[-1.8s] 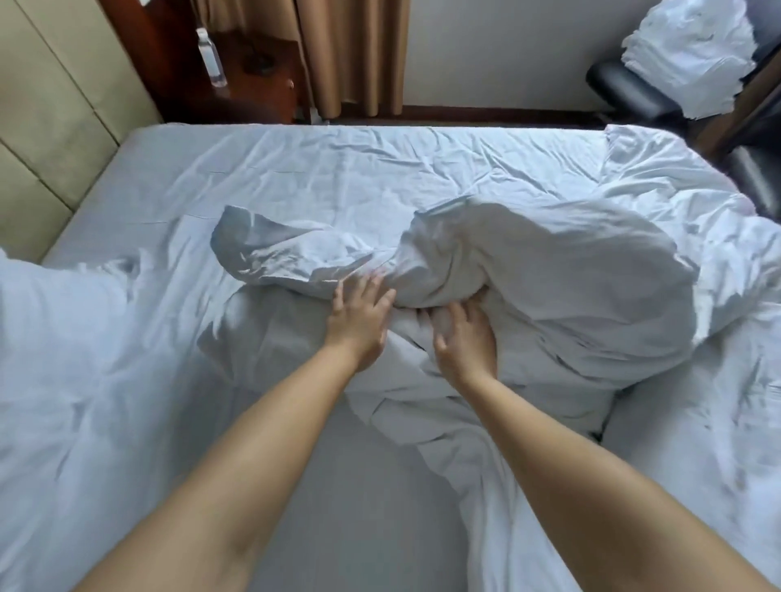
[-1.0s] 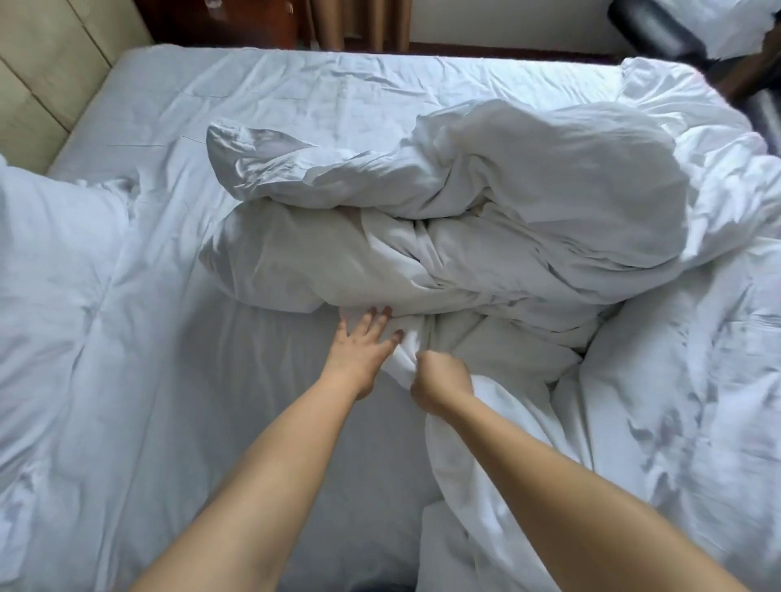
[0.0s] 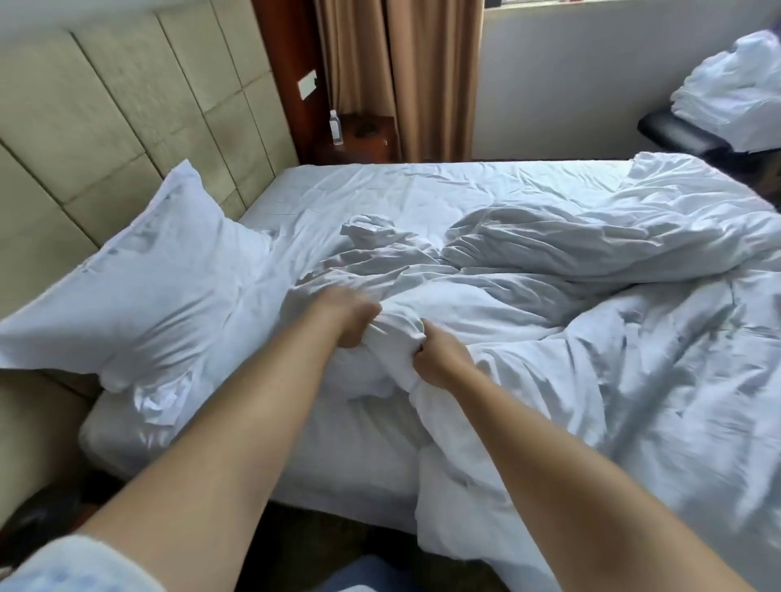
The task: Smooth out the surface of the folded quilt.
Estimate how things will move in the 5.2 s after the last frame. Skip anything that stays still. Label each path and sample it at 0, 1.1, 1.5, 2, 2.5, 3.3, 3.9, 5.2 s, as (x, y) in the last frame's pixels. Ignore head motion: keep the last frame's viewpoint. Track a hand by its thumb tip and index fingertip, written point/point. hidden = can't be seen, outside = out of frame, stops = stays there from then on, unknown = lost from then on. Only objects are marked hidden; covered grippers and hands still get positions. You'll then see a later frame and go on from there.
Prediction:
white quilt: (574, 305) (460, 306) (441, 321) (442, 319) (367, 323) (356, 321) (358, 326) (158, 201)
left hand: (353, 325)/(365, 316) (315, 375)/(351, 353) (315, 382)/(350, 366) (285, 387)/(295, 376) (179, 271)/(172, 263) (220, 355)/(226, 349) (250, 369)/(248, 368) outside
right hand: (425, 351)/(414, 330) (317, 390)/(362, 377) (356, 403)/(363, 401) (322, 386)/(317, 387) (191, 290)/(186, 286) (244, 359)/(260, 346) (269, 353)/(290, 363) (40, 181)/(53, 196)

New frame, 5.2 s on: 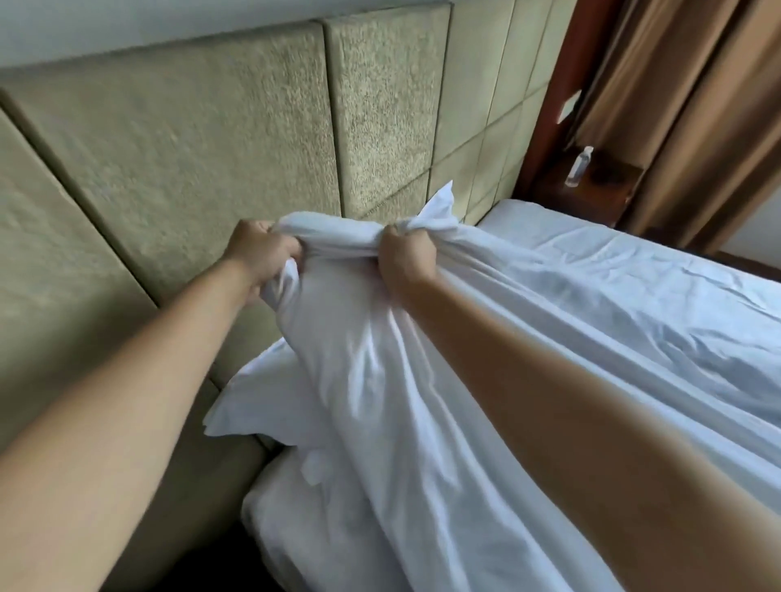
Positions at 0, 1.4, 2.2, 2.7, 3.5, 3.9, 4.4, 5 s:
white quilt: (574, 348) (612, 452) (522, 424) (548, 478) outside outside outside outside
left hand: (300, 258)/(300, 251) (410, 471)/(414, 456) (280, 423)/(271, 434) (306, 437)/(310, 403) (303, 574)/(318, 571) outside (341, 574)/(351, 557) (360, 474)/(307, 406)
right hand: (390, 236)/(386, 252) (413, 343)/(396, 343) (336, 430)/(351, 419) (361, 479)/(360, 471) (419, 462)/(422, 443) (346, 563)/(347, 582) (408, 481)/(390, 496) (437, 464)/(433, 451)

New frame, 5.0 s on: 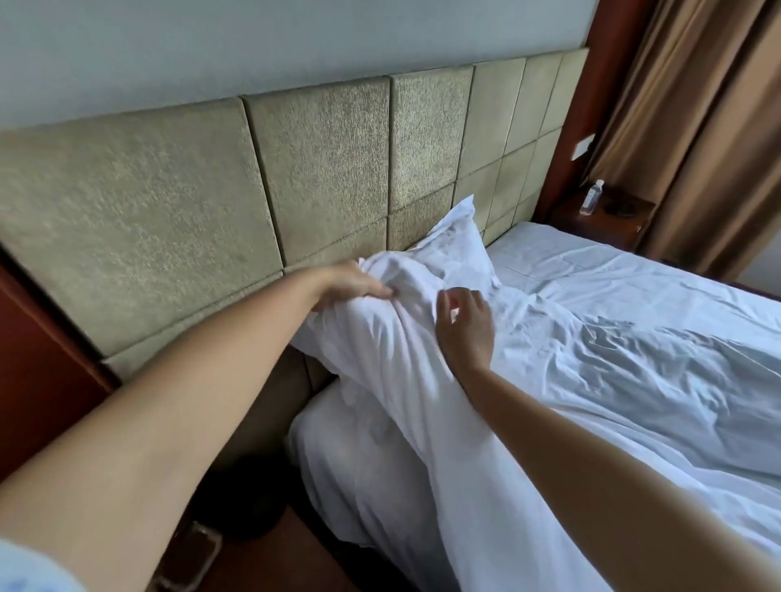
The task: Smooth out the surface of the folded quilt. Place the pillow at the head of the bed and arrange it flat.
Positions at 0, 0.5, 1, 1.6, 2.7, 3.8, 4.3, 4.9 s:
white quilt: (592, 397) (595, 411) (579, 405) (547, 390) (498, 385) (720, 510) stops
left hand: (400, 292)/(370, 276) (404, 293)/(386, 275) (368, 306)/(354, 290) (369, 372)/(347, 337) (348, 418)/(347, 368) outside/(522, 533) outside unknown
right hand: (441, 293)/(440, 301) (402, 325)/(405, 340) (387, 306)/(418, 294) (376, 299)/(383, 319) (365, 421)/(372, 368) outside/(587, 548) outside unknown

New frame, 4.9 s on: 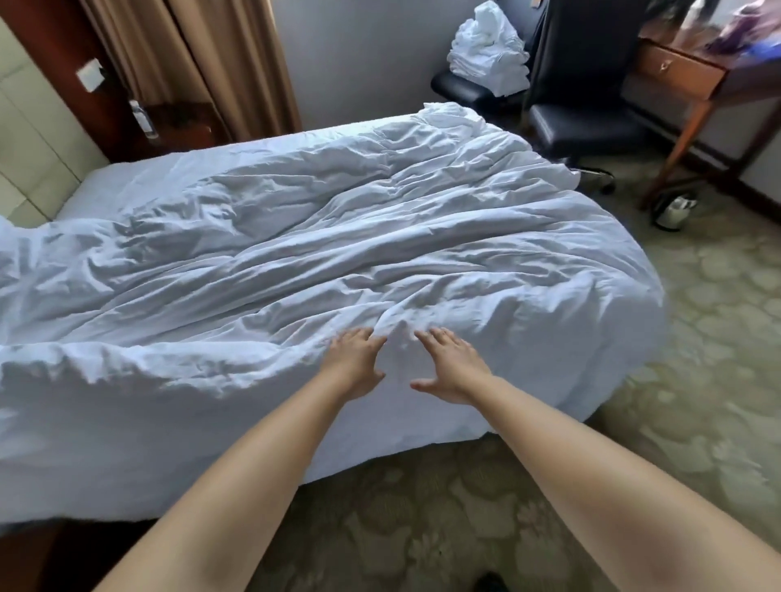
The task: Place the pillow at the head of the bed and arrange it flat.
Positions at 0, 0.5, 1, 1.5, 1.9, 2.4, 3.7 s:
left hand: (386, 371)/(385, 331) (548, 321)/(545, 289) (625, 252)/(612, 235) (656, 193)/(636, 185) (625, 158)/(608, 155) (564, 115)/(551, 115) (450, 106)/(440, 111)
right hand: (408, 378)/(417, 324) (577, 318)/(578, 277) (669, 246)/(659, 216) (686, 180)/(664, 163) (643, 145)/(622, 134) (581, 105)/(562, 98) (443, 99)/(431, 104)

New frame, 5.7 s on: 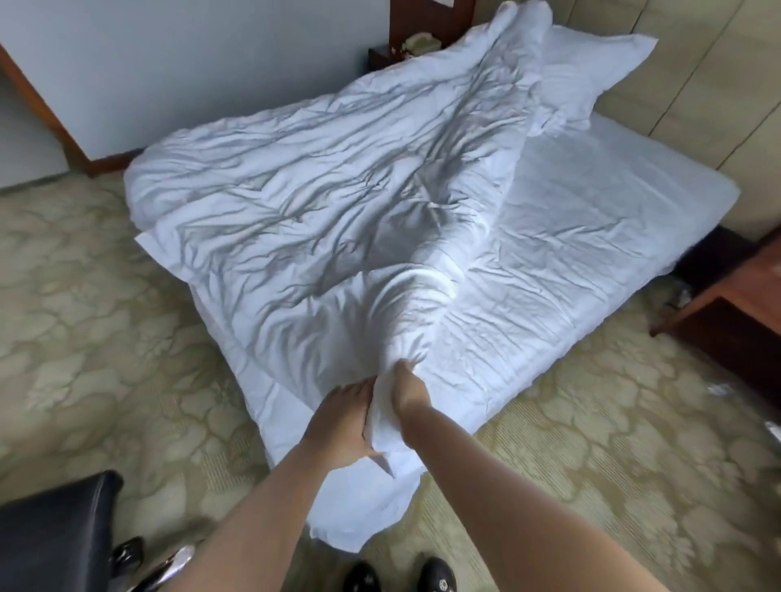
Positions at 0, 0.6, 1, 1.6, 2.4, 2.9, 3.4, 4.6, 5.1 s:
white quilt: (354, 207) (466, 289) (516, 280) (429, 260) (567, 382) (567, 395) (360, 231) stops
left hand: (392, 441)/(385, 378) (493, 555)/(481, 543) (491, 531)/(494, 549) (479, 523)/(421, 420) outside outside outside/(471, 566) (613, 261)/(598, 239) (589, 201)/(575, 177)
right hand: (405, 369)/(392, 384) (501, 502)/(495, 522) (563, 465)/(562, 410) (488, 424)/(477, 414) outside outside outside/(535, 518) (642, 256)/(624, 222) (618, 208)/(595, 188)

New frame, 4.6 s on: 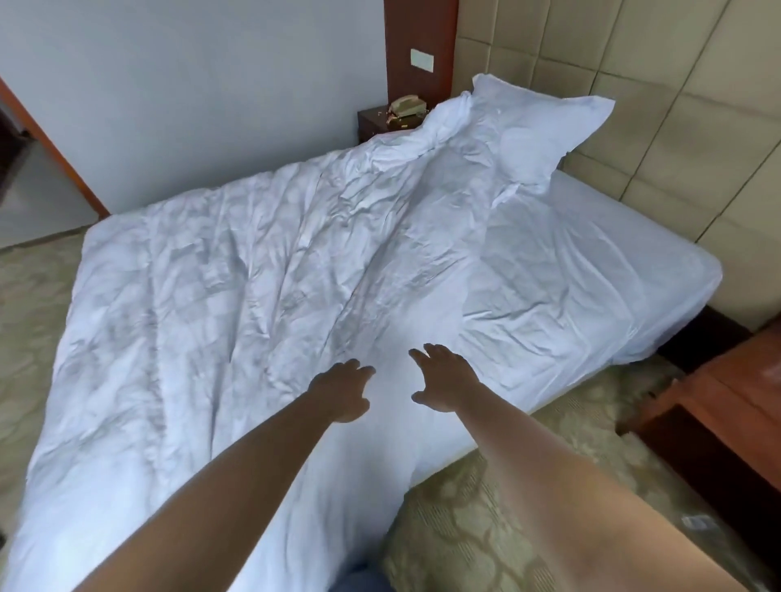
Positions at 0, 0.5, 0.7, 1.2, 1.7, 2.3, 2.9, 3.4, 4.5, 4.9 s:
white quilt: (281, 287) (281, 287) (281, 287) (281, 287) (342, 259) (355, 252) (436, 236) (486, 261) (520, 274) (593, 301)
left hand: (367, 397)/(373, 363) (424, 304)/(420, 273) (434, 297)/(426, 275) (456, 299)/(423, 281) (437, 311)/(398, 287) (420, 298)/(419, 288) (508, 300)/(498, 293) (555, 335)/(548, 332) (611, 361)/(599, 369) (669, 380)/(683, 390)
right hand: (413, 391)/(411, 345) (461, 313)/(446, 286) (467, 293)/(452, 279) (462, 276)/(453, 288) (441, 299)/(429, 300) (438, 283)/(436, 285) (536, 272)/(532, 278) (596, 301)/(583, 306) (615, 307)/(598, 308) (684, 318)/(674, 325)

